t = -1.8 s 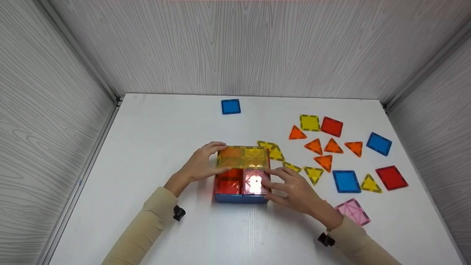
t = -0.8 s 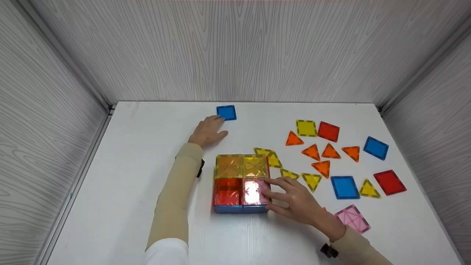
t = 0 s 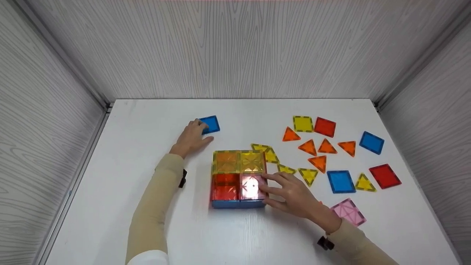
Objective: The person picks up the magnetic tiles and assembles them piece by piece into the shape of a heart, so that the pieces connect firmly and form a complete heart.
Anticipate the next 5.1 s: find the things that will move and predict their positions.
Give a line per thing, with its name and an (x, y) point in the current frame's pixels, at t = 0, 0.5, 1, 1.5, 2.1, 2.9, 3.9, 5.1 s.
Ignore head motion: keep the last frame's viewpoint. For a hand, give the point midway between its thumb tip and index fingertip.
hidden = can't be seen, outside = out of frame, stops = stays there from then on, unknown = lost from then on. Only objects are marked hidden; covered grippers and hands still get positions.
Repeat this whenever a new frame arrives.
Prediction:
blue square tile: (209, 124) (210, 125) (201, 134) (212, 167) (226, 187) (216, 183) (171, 151) (170, 138)
multicolored magnetic tile box: (238, 179) (238, 179) (238, 179) (238, 179) (238, 179) (230, 175) (185, 148) (183, 136)
left hand: (208, 129) (209, 124) (202, 133) (215, 167) (228, 189) (211, 177) (168, 148) (208, 148)
right hand: (257, 191) (257, 191) (257, 190) (257, 190) (257, 190) (252, 185) (203, 153) (242, 148)

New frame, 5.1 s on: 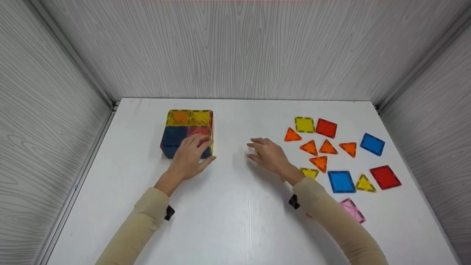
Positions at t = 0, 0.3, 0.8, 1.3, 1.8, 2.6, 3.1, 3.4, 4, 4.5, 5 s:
yellow triangle tile: (262, 148) (262, 148) (263, 150) (244, 159) (229, 177) (227, 181) (236, 178) (239, 179) stops
yellow triangle tile: (272, 155) (272, 155) (272, 156) (271, 156) (271, 156) (257, 174) (250, 185) stops
yellow triangle tile: (287, 170) (287, 170) (287, 170) (287, 170) (287, 170) (287, 170) (287, 170) (287, 170) (285, 172) (271, 179) (262, 179)
left hand: (212, 146) (242, 152) (259, 152) (243, 163) (226, 181) (225, 186) (235, 183) (237, 183) stops
right hand: (244, 147) (265, 155) (266, 158) (267, 158) (267, 156) (253, 170) (246, 182) (246, 181) (279, 173) (266, 176) (257, 180)

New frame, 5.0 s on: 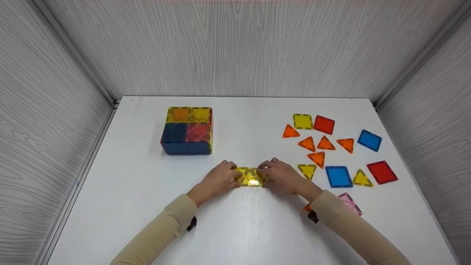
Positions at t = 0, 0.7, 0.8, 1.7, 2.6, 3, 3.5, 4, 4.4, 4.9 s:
yellow triangle tile: (241, 174) (240, 172) (240, 171) (232, 157) stops
yellow triangle tile: (251, 179) (250, 174) (250, 172) (242, 156) stops
yellow triangle tile: (261, 174) (260, 172) (260, 171) (252, 157) stops
yellow triangle tile: (299, 187) (299, 187) (299, 187) (299, 187) (299, 187) (300, 187) (281, 186) (244, 191) stops
left hand: (239, 178) (237, 172) (237, 170) (225, 155) (226, 154) (225, 155) (224, 155) (224, 156) (221, 158) (234, 179)
right hand: (256, 176) (256, 174) (256, 171) (249, 155) (286, 170) (293, 182) (274, 181) (241, 187) (250, 183) (301, 171)

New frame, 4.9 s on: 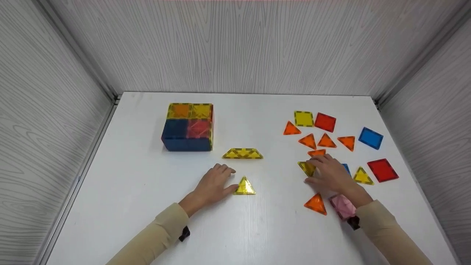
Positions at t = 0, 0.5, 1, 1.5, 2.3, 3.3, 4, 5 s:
yellow triangle tile: (307, 168) (297, 172) (269, 180) (257, 183) stops
orange triangle tile: (316, 205) (316, 205) (316, 205) (317, 207) (319, 210) (300, 199) (280, 193) (268, 188)
left hand: (234, 176) (244, 182) (244, 183) (246, 184) stops
right hand: (301, 168) (294, 172) (265, 181) (253, 184) (282, 188) (292, 195) (275, 188) (263, 182)

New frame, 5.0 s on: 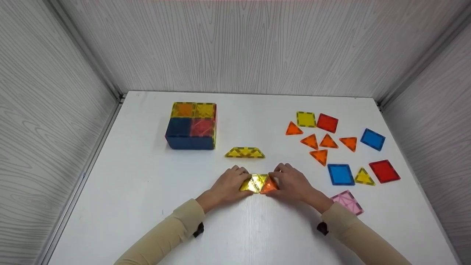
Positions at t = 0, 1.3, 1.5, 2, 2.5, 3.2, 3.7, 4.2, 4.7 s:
yellow triangle tile: (249, 185) (240, 173) (239, 173) (239, 173) (237, 167) stops
yellow triangle tile: (260, 181) (248, 173) (248, 171) (248, 171) (245, 166) stops
orange triangle tile: (269, 186) (258, 174) (257, 174) (257, 173) (255, 168) stops
orange triangle tile: (320, 156) (320, 156) (320, 156) (320, 156) (320, 156) (320, 156) (320, 156) (319, 156) (311, 164)
left hand: (250, 181) (237, 168) (237, 167) (236, 167) (235, 162) (229, 164) (227, 165) stops
right hand: (264, 181) (255, 170) (254, 169) (253, 168) (252, 163) (273, 157) (314, 152) (316, 153) (306, 161)

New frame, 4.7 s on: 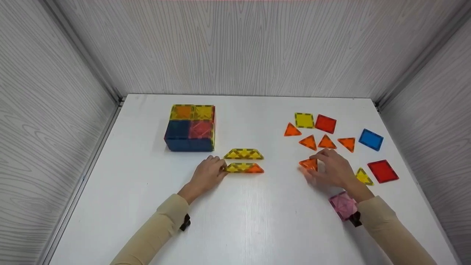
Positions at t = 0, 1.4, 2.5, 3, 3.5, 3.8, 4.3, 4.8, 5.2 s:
orange triangle tile: (310, 164) (237, 202) stops
orange triangle tile: (309, 142) (309, 142) (309, 142) (308, 142) (308, 143) (305, 152) (292, 178) (273, 194) (264, 198)
left hand: (224, 168) (224, 168) (233, 191) (238, 194) stops
right hand: (305, 161) (234, 199) (295, 152) (304, 138) (302, 140) (300, 148) (285, 173) (267, 190) (258, 194)

